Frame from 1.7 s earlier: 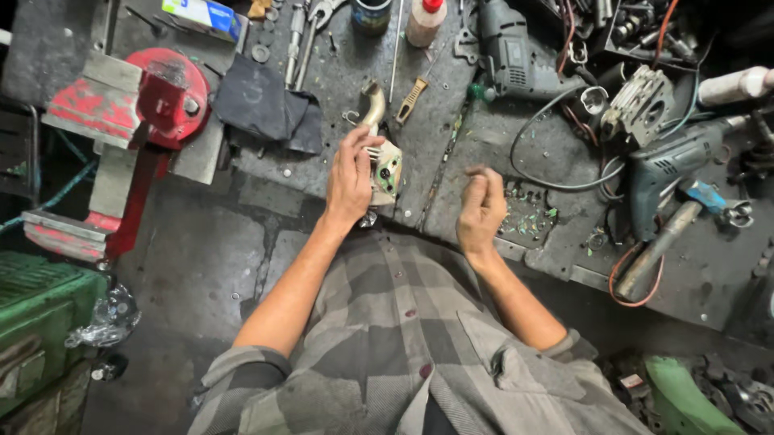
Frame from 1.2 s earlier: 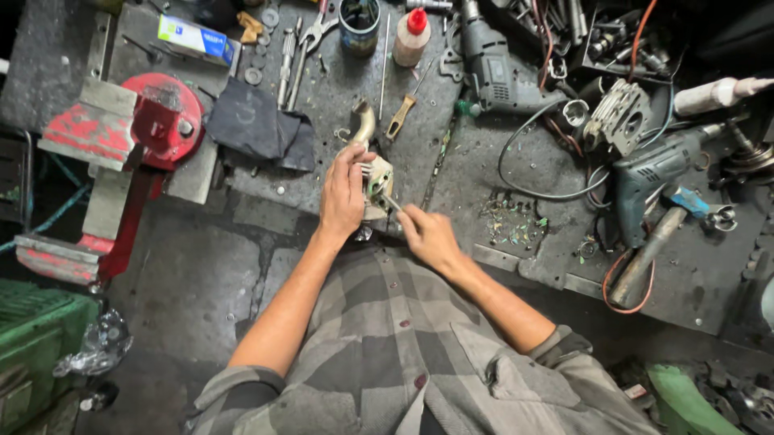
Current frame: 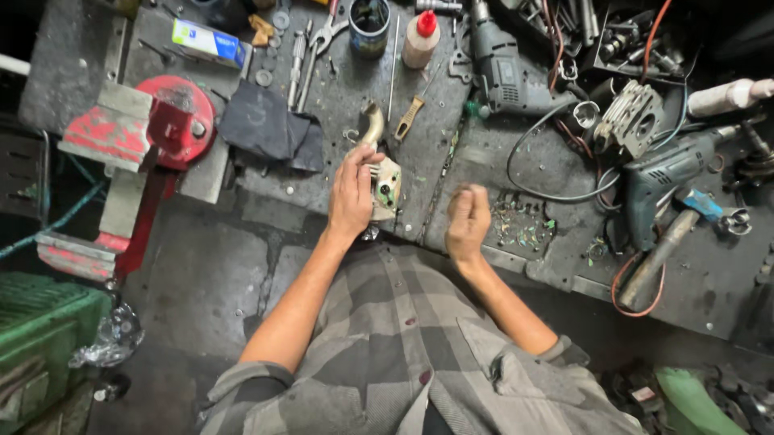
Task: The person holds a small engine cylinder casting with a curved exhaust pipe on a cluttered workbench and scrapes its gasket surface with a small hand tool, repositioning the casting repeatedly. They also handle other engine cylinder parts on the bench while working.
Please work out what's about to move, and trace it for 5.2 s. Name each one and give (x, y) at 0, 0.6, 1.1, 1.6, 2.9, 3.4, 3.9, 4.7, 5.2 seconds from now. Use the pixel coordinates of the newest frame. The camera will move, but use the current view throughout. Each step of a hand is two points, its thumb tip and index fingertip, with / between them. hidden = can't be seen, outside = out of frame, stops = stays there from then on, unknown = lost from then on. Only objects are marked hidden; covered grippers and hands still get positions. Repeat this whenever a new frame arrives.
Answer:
steel engine valve used as scraper: hidden (422, 197) (500, 196) (411, 209) (404, 225) (405, 224) (405, 223) (440, 217) (463, 213)
right hand: (454, 191)/(446, 199) (435, 215)/(433, 218) (445, 209)/(444, 217) (424, 217)/(426, 218) (424, 231)/(431, 240) (458, 218)/(456, 227) (423, 232)/(428, 237) (432, 226)/(434, 236) (437, 224)/(434, 233)

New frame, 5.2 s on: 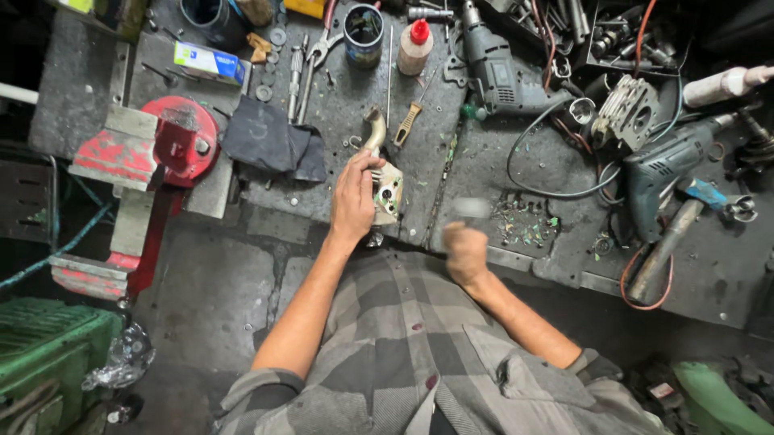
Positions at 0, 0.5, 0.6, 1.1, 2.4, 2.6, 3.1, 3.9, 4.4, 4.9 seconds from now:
steel engine valve used as scraper: (467, 215) (425, 216) (474, 200) (407, 224) (498, 217) (422, 222) (467, 220) (410, 230) (479, 218) (415, 218)
right hand: (442, 227)/(439, 236) (433, 230)/(436, 241) (461, 217)/(455, 234) (428, 235)/(432, 244) (450, 223)/(446, 237) (430, 238)/(434, 244) (439, 232)/(438, 241) (422, 241)/(432, 249) (437, 231)/(435, 239) (423, 235)/(424, 237)

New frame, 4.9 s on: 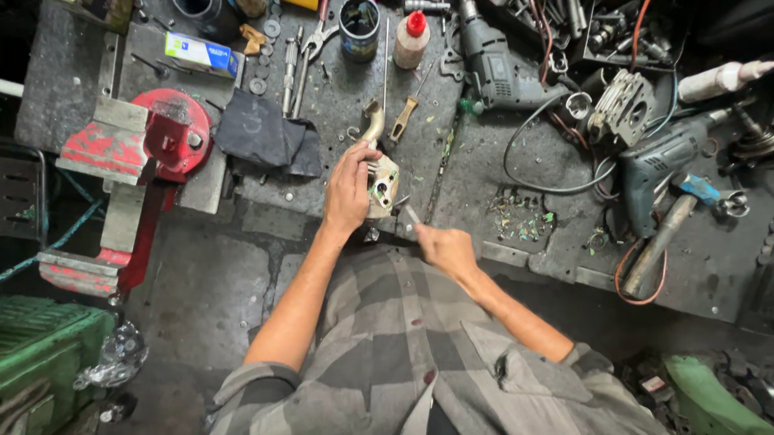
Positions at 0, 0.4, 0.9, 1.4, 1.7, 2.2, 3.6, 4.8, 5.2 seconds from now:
steel engine valve used as scraper: (411, 214) (451, 207) (405, 217) (416, 205) (422, 198) (433, 186) (457, 134) stops
small yellow-handled screwdriver: (409, 108) (409, 108) (409, 108) (409, 108) (409, 108) (409, 108) (435, 191) (395, 211) (395, 209)
right hand: (419, 231)/(421, 232) (433, 221)/(429, 233) (416, 230)/(418, 235) (421, 230)/(419, 236) (417, 230)/(418, 240) (434, 197)/(436, 215) (432, 173)/(424, 188) (397, 211)/(405, 203) (424, 161)/(425, 160)

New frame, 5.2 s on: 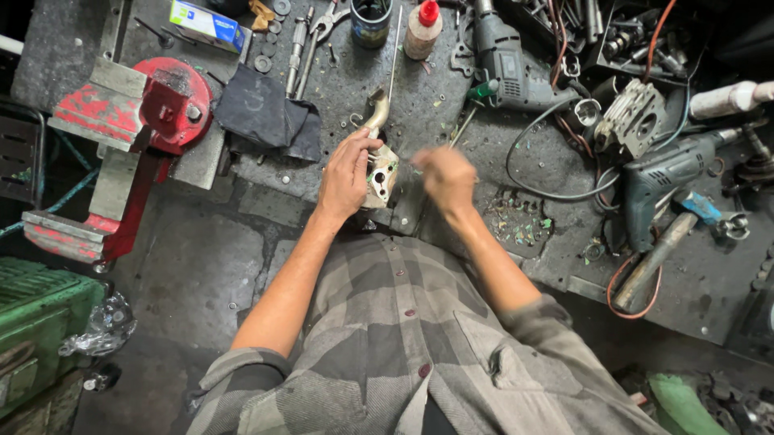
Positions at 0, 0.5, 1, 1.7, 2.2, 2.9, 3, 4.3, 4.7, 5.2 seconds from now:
engine cylinder head casting with curved pipe: (380, 174) (379, 174) (379, 175) (378, 175) (378, 173) (379, 174) (378, 174) (361, 171) stops
small yellow-handled screwdriver: (391, 202) (391, 200) (394, 179) (390, 185) (386, 187) (394, 179) (397, 179) (407, 186) (407, 189) (404, 182)
right hand: (425, 156)/(427, 155) (394, 200)/(404, 193) (396, 181)/(407, 174) (394, 178)/(404, 173) (393, 181)/(401, 174) (398, 177)/(405, 174) (399, 176)/(405, 173) (378, 172)/(386, 171) (377, 173)/(386, 172) (376, 164)/(385, 163)

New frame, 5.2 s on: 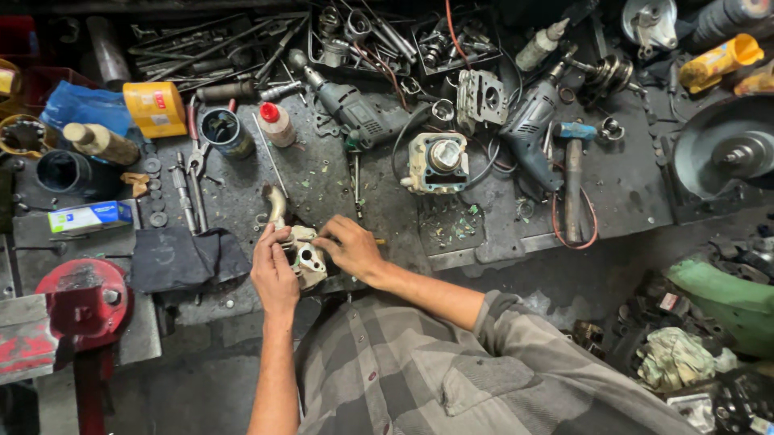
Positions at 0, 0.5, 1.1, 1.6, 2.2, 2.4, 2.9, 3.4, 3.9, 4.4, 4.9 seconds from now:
engine cylinder head casting with curved pipe: (304, 254) (304, 252) (309, 236) (312, 241) (314, 249) (308, 257) (303, 256) (305, 252) (301, 255) stops
small yellow-handled screwdriver: (345, 243) (308, 177) stops
silver piston: (445, 153) (445, 153) (445, 153) (448, 156) (446, 158) (443, 158) (443, 154) (472, 110) (459, 181) (412, 203) (406, 198)
left hand: (275, 244)/(284, 233) (274, 242)/(274, 224) (284, 214)/(295, 203) (283, 219)/(295, 207) (285, 232)/(296, 218) (280, 245)/(290, 233) (274, 248)/(284, 235) (276, 244)/(286, 232) (269, 247)/(280, 235) stops
right hand: (315, 241)/(322, 235) (344, 194)/(342, 175) (440, 170)/(444, 137) (442, 165)/(454, 130) (437, 167)/(450, 135) (438, 176)/(450, 141) (441, 176)/(444, 147) (470, 110)/(452, 108) (485, 175)/(439, 196) (430, 197)/(396, 213) (424, 194)/(392, 188)

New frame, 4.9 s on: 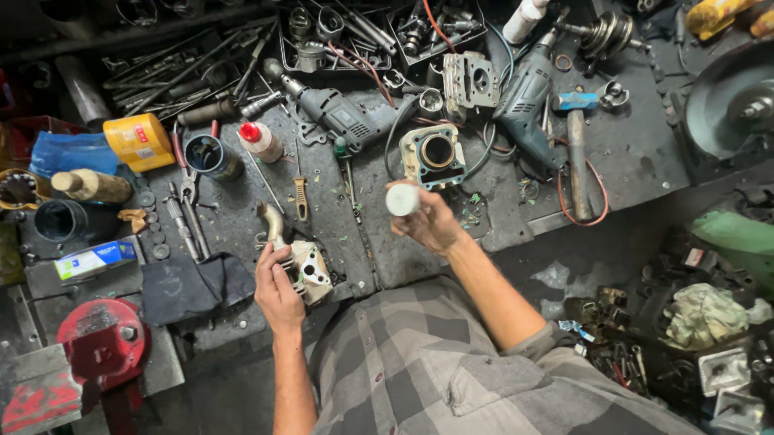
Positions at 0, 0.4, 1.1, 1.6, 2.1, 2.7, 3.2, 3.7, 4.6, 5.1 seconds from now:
small yellow-handled screwdriver: (300, 188) (300, 188) (300, 188) (300, 188) (300, 188) (300, 188) (300, 188) (300, 188) (390, 213) (353, 263)
silver piston: (403, 201) (428, 178) (453, 148) (446, 151) stops
left hand: (274, 265)/(283, 251) (275, 268)/(284, 253) (282, 271)/(291, 258) (282, 270)/(292, 257) (283, 269)/(293, 257) (282, 268)/(292, 255) (283, 266)/(293, 253) (283, 262)/(294, 250) (290, 255)/(299, 244) (292, 255)/(301, 244)
right hand: (422, 191)/(390, 188) (445, 164)/(406, 178) (451, 166)/(445, 134) (444, 170)/(444, 137) (448, 179)/(464, 97) (448, 169)/(446, 135) (366, 233)/(358, 209) (349, 217)/(342, 191) (390, 197)/(376, 177) (357, 263)/(358, 255)

